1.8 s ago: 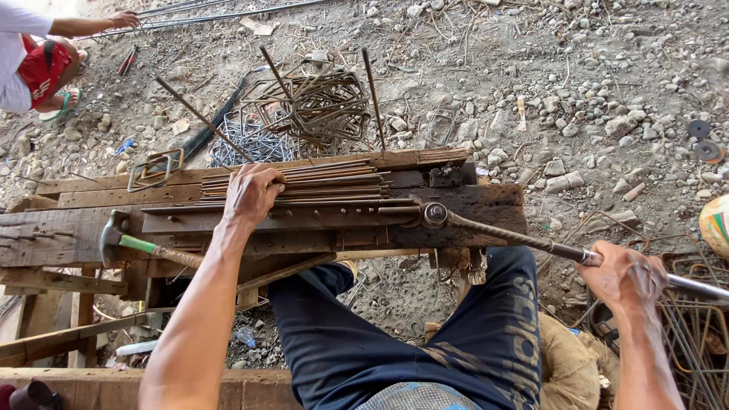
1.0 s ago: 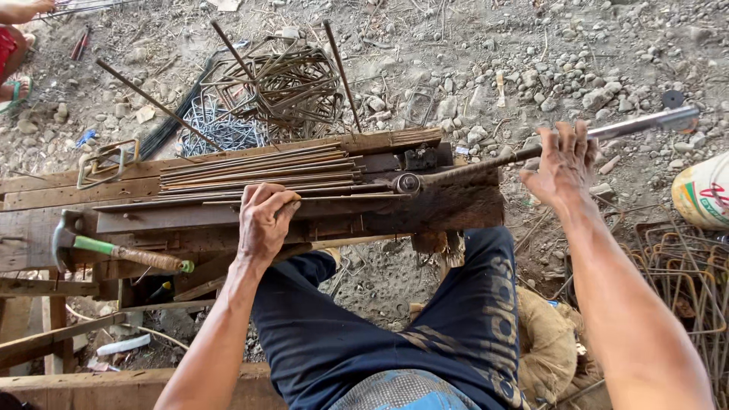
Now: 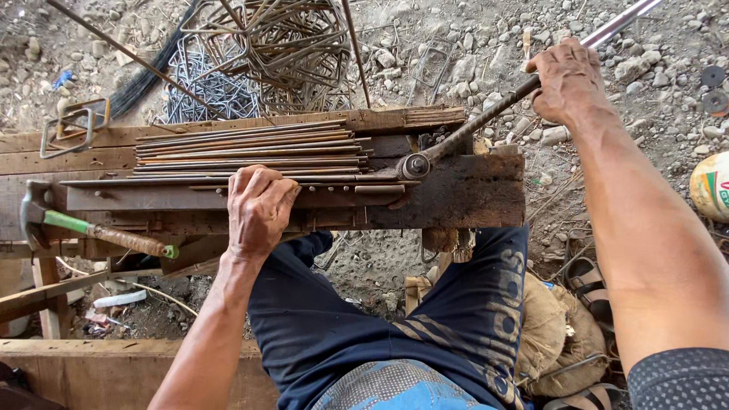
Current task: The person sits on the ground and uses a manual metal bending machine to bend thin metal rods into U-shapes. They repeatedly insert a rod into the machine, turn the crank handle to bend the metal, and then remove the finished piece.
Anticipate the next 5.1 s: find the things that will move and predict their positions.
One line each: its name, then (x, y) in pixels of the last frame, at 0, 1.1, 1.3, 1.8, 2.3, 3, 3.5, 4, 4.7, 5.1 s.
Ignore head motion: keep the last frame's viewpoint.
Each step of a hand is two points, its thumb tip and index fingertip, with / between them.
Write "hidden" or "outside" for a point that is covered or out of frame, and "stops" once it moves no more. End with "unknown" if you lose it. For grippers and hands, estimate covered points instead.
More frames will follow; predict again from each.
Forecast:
long metal bender handle: (540, 80) (566, 96) (592, 138) (575, 348) (603, 254) (584, 135) (584, 135) (584, 135) (553, 85) (566, 95)
thin metal rod: (296, 184) (307, 186) (310, 181) (308, 184) (301, 183) (408, 196) (439, 187) (441, 184) (468, 191) (469, 195)
left hand: (299, 185)/(294, 183) (299, 186)/(291, 177) (299, 184)/(291, 174) (300, 184)/(297, 178) (299, 180)/(298, 183) (426, 249)/(437, 245) (343, 227)/(347, 212) (361, 205)/(360, 187) (357, 203)/(360, 188) (355, 203)/(358, 190)
right hand: (544, 90)/(535, 75) (549, 116)/(561, 107) (572, 140)/(575, 139) (547, 306)/(563, 323) (579, 236)/(603, 211) (433, 280)/(435, 267) (516, 210)/(511, 207) (508, 193)/(502, 186) (532, 116)/(525, 85) (560, 98)/(586, 101)

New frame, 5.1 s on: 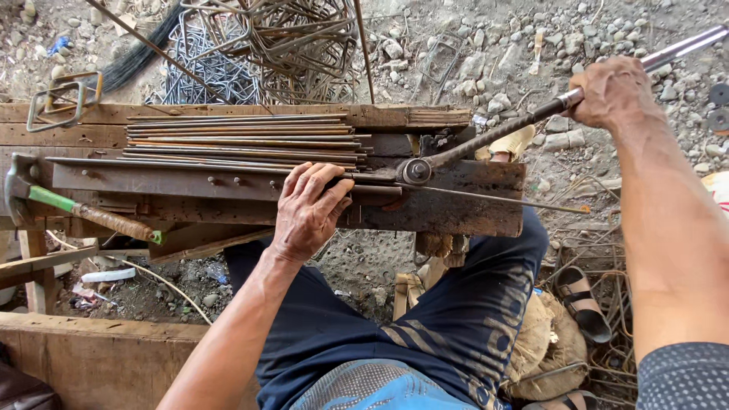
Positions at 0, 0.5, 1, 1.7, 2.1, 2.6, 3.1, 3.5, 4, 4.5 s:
long metal bender handle: (572, 99) (597, 162) (582, 272) (568, 307) (585, 267) (590, 249) (587, 253) (585, 248) (584, 254) (584, 254)
thin metal rod: (465, 195) (437, 221) (398, 263) (389, 256) (399, 254) (398, 254) (380, 282) (350, 279) (359, 263) (376, 215)
left hand: (349, 194)/(352, 181) (345, 193)/(349, 181) (349, 248)/(355, 224) (384, 297)/(396, 267) (400, 332)/(393, 343) (400, 340)/(404, 334) (366, 370)/(364, 362) (359, 360)/(359, 363) (371, 358)/(372, 358) (325, 254)/(339, 243)
right hand: (565, 101)/(591, 106) (583, 158)/(610, 174) (556, 265)/(589, 283) (547, 293)/(571, 307) (583, 260)/(590, 274) (593, 246)/(598, 258) (594, 242)/(599, 260) (582, 248)/(593, 241) (381, 313)/(379, 293) (451, 256)/(447, 253)

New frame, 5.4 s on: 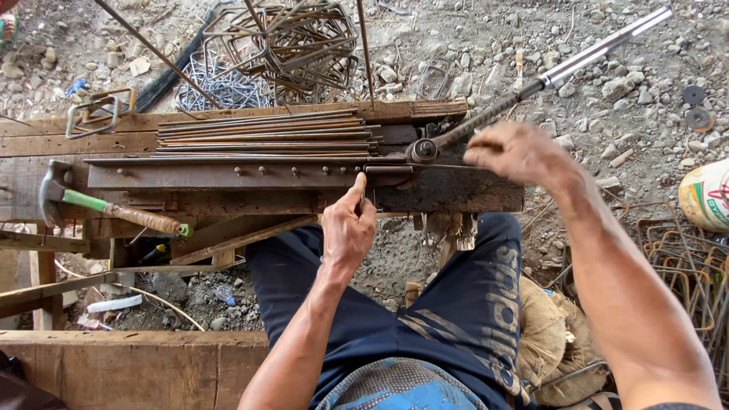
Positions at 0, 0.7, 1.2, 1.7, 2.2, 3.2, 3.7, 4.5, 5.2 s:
long metal bender handle: (544, 81) (546, 92) (566, 110) (576, 250) (580, 256) (577, 255) (585, 232) (581, 233) (579, 149)
thin metal rod: (416, 166) (426, 169) (427, 174) (411, 193) (411, 193) (411, 193) (411, 191) (388, 170) (395, 166)
left hand: (364, 205)/(363, 175) (362, 206)/(358, 181) (363, 205)/(358, 177) (350, 232)/(341, 208) (373, 263)/(382, 253) (357, 250)/(354, 228) (364, 215)/(371, 198) (409, 221)/(406, 197) (405, 219)/(409, 196)
right hand: (473, 157)/(473, 148) (543, 101)/(554, 99) (567, 121)/(561, 123) (552, 249)/(578, 263) (552, 253)/(579, 261) (548, 254)/(572, 263) (559, 228)/(578, 240) (558, 230)/(582, 248) (565, 152)/(585, 162)

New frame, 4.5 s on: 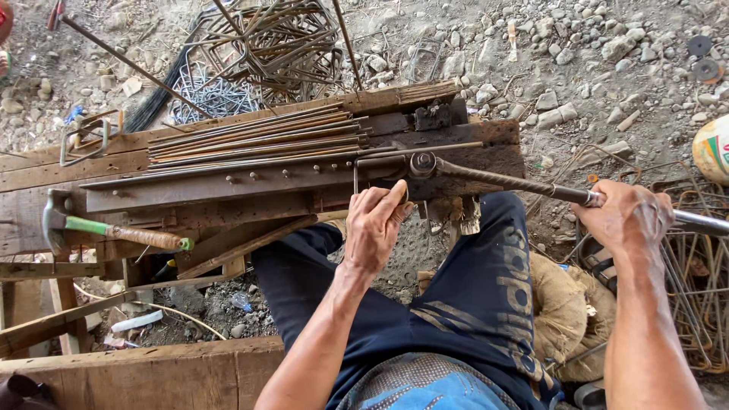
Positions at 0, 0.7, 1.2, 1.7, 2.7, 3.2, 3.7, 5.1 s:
long metal bender handle: (592, 199) (583, 113) (532, 53) (539, 58) (589, 147) (579, 236) (591, 217) (593, 193)
thin metal rod: (382, 156) (389, 151) (391, 151) (388, 150) (393, 171) (381, 176) (385, 173) (383, 163)
left hand: (410, 206)/(403, 182) (405, 205)/(406, 180) (404, 202)/(412, 182) (406, 204)/(410, 180) (406, 200)/(400, 207) (408, 200)/(401, 201) (416, 205)/(406, 206) (399, 193)/(399, 170)
right hand: (568, 199)/(596, 216) (569, 117)/(591, 125) (537, 64)/(530, 46) (532, 67)/(547, 67) (566, 156)/(601, 163) (568, 239)/(586, 246) (577, 217)/(592, 225) (574, 191)/(593, 198)

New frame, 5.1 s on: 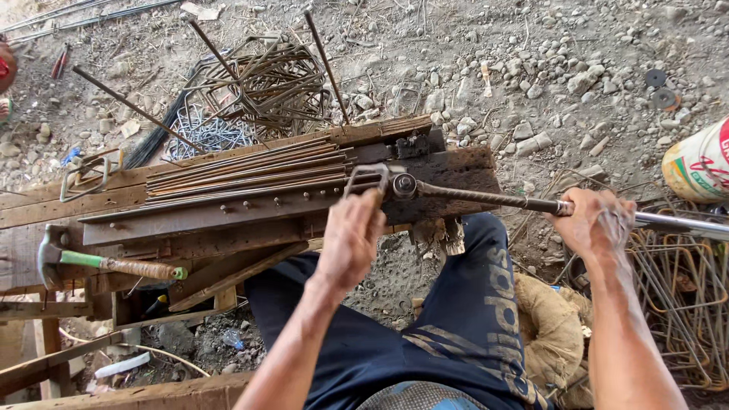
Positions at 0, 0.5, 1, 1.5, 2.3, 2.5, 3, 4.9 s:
long metal bender handle: (564, 208) (566, 194) (531, 117) (497, 92) (537, 138) (551, 227) (547, 222) (522, 95)
thin metal rod: (366, 184) (365, 193) (367, 198) (366, 198) (362, 197) (363, 200) (367, 197) (319, 176)
left hand: (382, 212)/(381, 191) (396, 222)/(378, 188) (396, 227)/(388, 195) (397, 229)/(389, 197) (390, 219)/(385, 190) (392, 219)/(385, 188) (396, 213)/(392, 188) (339, 173)/(341, 173)
right hand: (546, 208)/(565, 213) (543, 195)/(565, 201) (521, 119)/(536, 123) (494, 99)/(494, 93) (514, 141)/(544, 143) (527, 228)/(567, 238) (553, 231)/(560, 240) unknown

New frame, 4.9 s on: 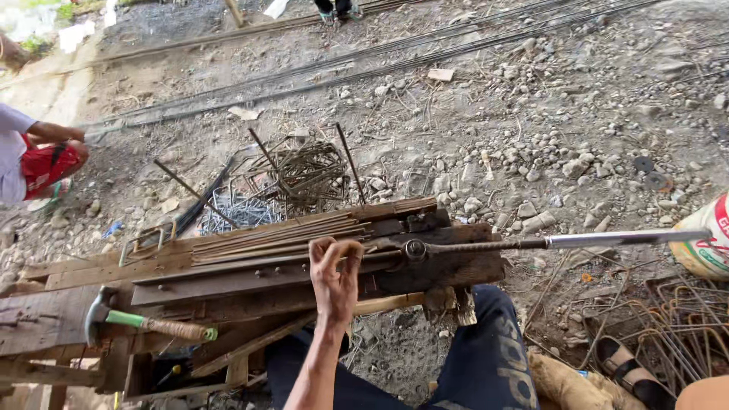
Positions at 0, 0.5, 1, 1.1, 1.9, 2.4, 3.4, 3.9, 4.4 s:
long metal bender handle: (547, 243) (547, 243) (547, 243) (547, 243) (469, 163) (493, 177) (482, 169) (468, 170) (468, 170)
thin metal rod: (342, 245) (261, 260) (147, 244) (159, 234) (169, 224) stops
thin metal rod: hidden hidden hidden hidden hidden (284, 242) (320, 253) stops
left hand: (358, 243)/(359, 243) (241, 266)/(235, 264) (146, 253)/(138, 248) (152, 260)/(144, 250) (273, 241)/(273, 236) (277, 242)/(276, 238) (316, 255)/(317, 252) (319, 256)/(317, 255) (317, 251)/(319, 252)

